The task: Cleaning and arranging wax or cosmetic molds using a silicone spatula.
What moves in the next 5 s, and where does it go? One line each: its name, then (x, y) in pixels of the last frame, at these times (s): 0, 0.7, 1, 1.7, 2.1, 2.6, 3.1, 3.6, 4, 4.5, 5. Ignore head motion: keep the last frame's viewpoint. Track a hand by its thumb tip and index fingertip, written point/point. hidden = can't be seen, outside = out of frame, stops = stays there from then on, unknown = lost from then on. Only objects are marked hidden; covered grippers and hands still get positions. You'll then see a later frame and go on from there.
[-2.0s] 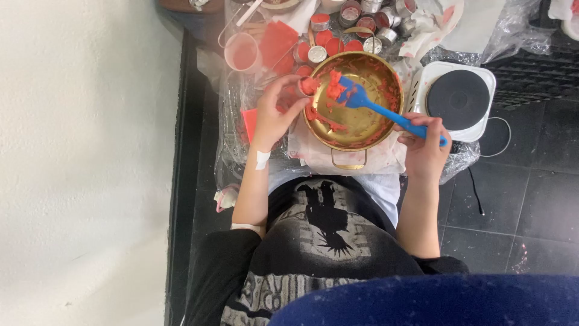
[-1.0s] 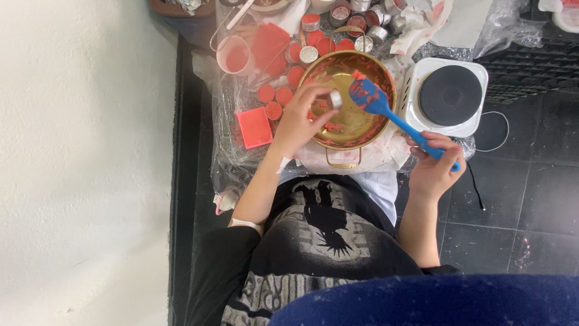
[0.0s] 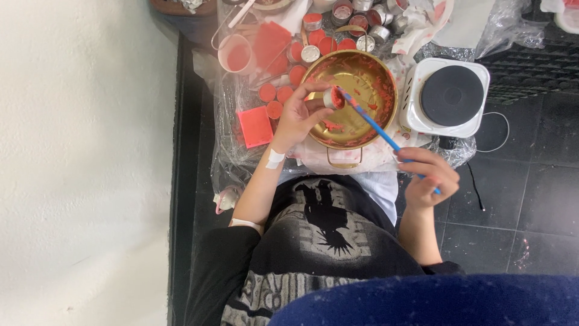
blue silicone spatula: (385, 137) (410, 135) (412, 133) (409, 136) (419, 136) (412, 127) (389, 144) (392, 136) (401, 142) (395, 136) (374, 121)
small metal tin of red wax: (334, 98) (332, 96) (330, 98) (353, 122) (337, 121) (325, 108) (325, 104) (330, 107) (327, 102) (330, 105) (292, 89)
left hand: (330, 113)/(327, 88) (324, 108)/(322, 78) (325, 112)/(326, 83) (341, 134)/(354, 116) (328, 133)/(337, 114) (315, 117)/(319, 94) (319, 114)/(323, 93) (325, 122)/(324, 95) (326, 115)/(322, 94) (318, 110)/(326, 92) (284, 98)/(285, 77)
right hand: (433, 181)/(403, 165) (479, 178)/(443, 160) (481, 167)/(448, 151) (473, 167)/(437, 145) (509, 165)/(457, 147) (456, 166)/(444, 151) (445, 190)/(415, 176) (462, 184)/(420, 161) (487, 173)/(435, 161) (468, 177)/(434, 167) (415, 113)/(395, 119)

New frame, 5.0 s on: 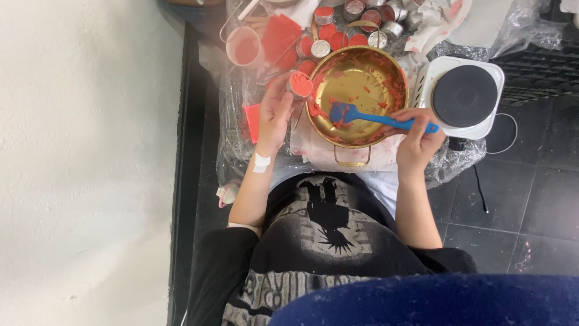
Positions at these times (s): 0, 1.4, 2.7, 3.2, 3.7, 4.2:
blue silicone spatula: (382, 120) (393, 126) (381, 141) (385, 126) (412, 130) (383, 143)
small metal tin of red wax: (299, 85) (329, 90) (330, 88) (338, 88) stops
left hand: (291, 94)/(293, 73) (312, 86)/(326, 79) (317, 85)/(328, 79) (332, 100)/(331, 79) (331, 103)/(327, 80) (334, 106)/(328, 86)
right hand: (425, 113)/(403, 118) (442, 167)/(427, 154) (413, 188)/(402, 174) (413, 173)/(405, 156) (452, 181)/(435, 162) (414, 192)/(402, 177)

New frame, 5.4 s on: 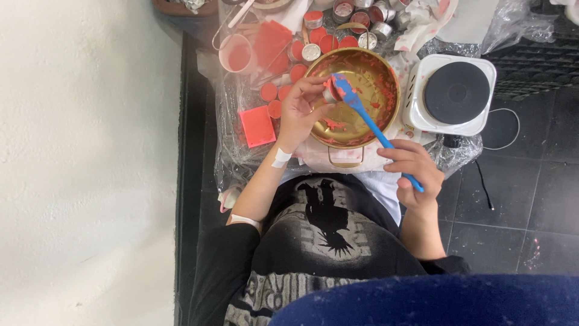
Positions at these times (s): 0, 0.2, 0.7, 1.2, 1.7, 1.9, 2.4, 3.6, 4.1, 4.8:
blue silicone spatula: (375, 129) (372, 136) (429, 131) (409, 103) (433, 99) (438, 104) (430, 95) (429, 102) (443, 91) (427, 93)
small metal tin of red wax: (332, 90) (329, 89) (330, 85) (339, 108) (339, 109) (337, 104) (341, 110) (335, 106) (335, 110) (327, 105)
left hand: (331, 108)/(322, 90) (328, 106)/(320, 89) (319, 93)/(324, 70) (334, 113)/(344, 93) (331, 117)/(339, 94) (328, 112)/(335, 89) (333, 115)/(341, 95) (328, 114)/(333, 91) (326, 117)/(333, 95) (319, 115)/(322, 90)
right hand: (397, 177)/(389, 164) (400, 187)/(391, 172) (506, 158)/(476, 142) (509, 83)/(460, 96) (535, 75)/(487, 91) (545, 85)/(494, 98) (530, 79)/(484, 90) (530, 87)/(483, 98) (539, 79)/(493, 90) (517, 72)/(476, 90)

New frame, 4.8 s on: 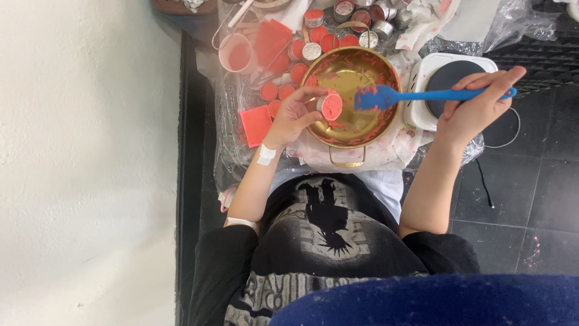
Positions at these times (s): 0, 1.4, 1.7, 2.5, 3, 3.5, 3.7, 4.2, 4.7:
blue silicone spatula: (430, 95) (409, 121) (368, 141) (372, 138) (399, 129) (410, 138) (377, 113) (351, 123) (356, 111)
small metal tin of red wax: (329, 106) (336, 102) (331, 99) (327, 88) (332, 87) (325, 80) (331, 84) (337, 97) (321, 90)
left hand: (321, 116)/(324, 91) (334, 121)/(327, 94) (335, 115)/(323, 88) (332, 108)/(320, 85) (331, 106)/(321, 84) (327, 98)/(316, 76) (327, 103)/(319, 73) (330, 114)/(327, 83) (309, 95)/(315, 75)
right hand: (519, 75)/(478, 93) (467, 176)/(435, 151) (411, 199)/(384, 173) (413, 194)/(386, 169) (458, 186)/(421, 161) (468, 180)/(427, 163) (388, 129)/(382, 131) (363, 127)/(372, 98) (365, 124)/(366, 101)

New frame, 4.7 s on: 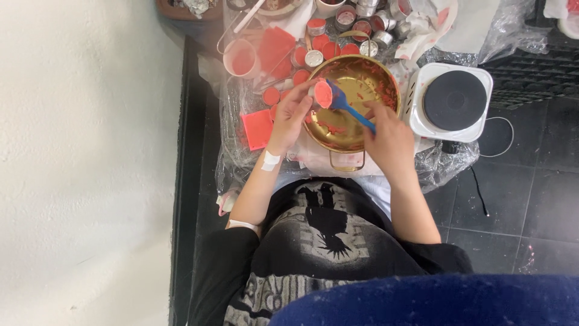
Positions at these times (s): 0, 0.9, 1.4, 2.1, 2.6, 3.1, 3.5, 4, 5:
blue silicone spatula: (356, 114) (360, 104) (359, 110) (367, 112) (379, 102) (367, 119) (375, 112) (371, 122) (371, 122)
small metal tin of red wax: (322, 93) (324, 86) (323, 88) (330, 93) (332, 94) (324, 87) (319, 83) (340, 103) (353, 114)
left hand: (310, 98)/(317, 80) (318, 97)/(317, 76) (321, 101)/(319, 81) (326, 104)/(327, 80) (326, 108)/(325, 78) (325, 105)/(318, 77) (317, 100)/(309, 70) (336, 119)/(326, 83) (349, 131)/(343, 80)
right hand: (366, 127)/(367, 105) (370, 122)/(371, 108) (371, 125)/(367, 112) (378, 129)/(376, 115) (383, 124)/(386, 106) (383, 135)/(379, 123) (387, 131)/(384, 116) (373, 110)/(373, 79) (381, 107)/(381, 83)

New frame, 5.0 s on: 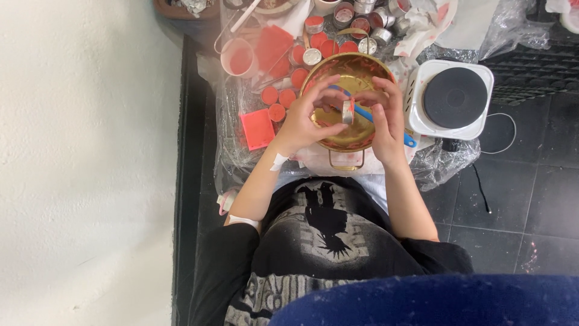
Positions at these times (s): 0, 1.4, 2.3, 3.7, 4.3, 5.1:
small metal tin of red wax: (348, 110) (341, 91) (330, 102) (264, 87) (306, 30) (304, 33)
small silver tin with whitish top: (312, 56) (312, 56) (312, 56) (312, 56) (312, 56) (296, 54)
left hand: (345, 128)/(338, 76) (339, 105)/(330, 67) (330, 118)/(316, 87) (274, 95)/(249, 64) (315, 41)/(300, 12) (297, 62)/(291, 39)
right hand: (377, 103)/(377, 79) (364, 107)/(367, 97) (350, 107)/(340, 86) (325, 158)/(333, 148) (329, 170)/(336, 160) (328, 161)/(336, 150)

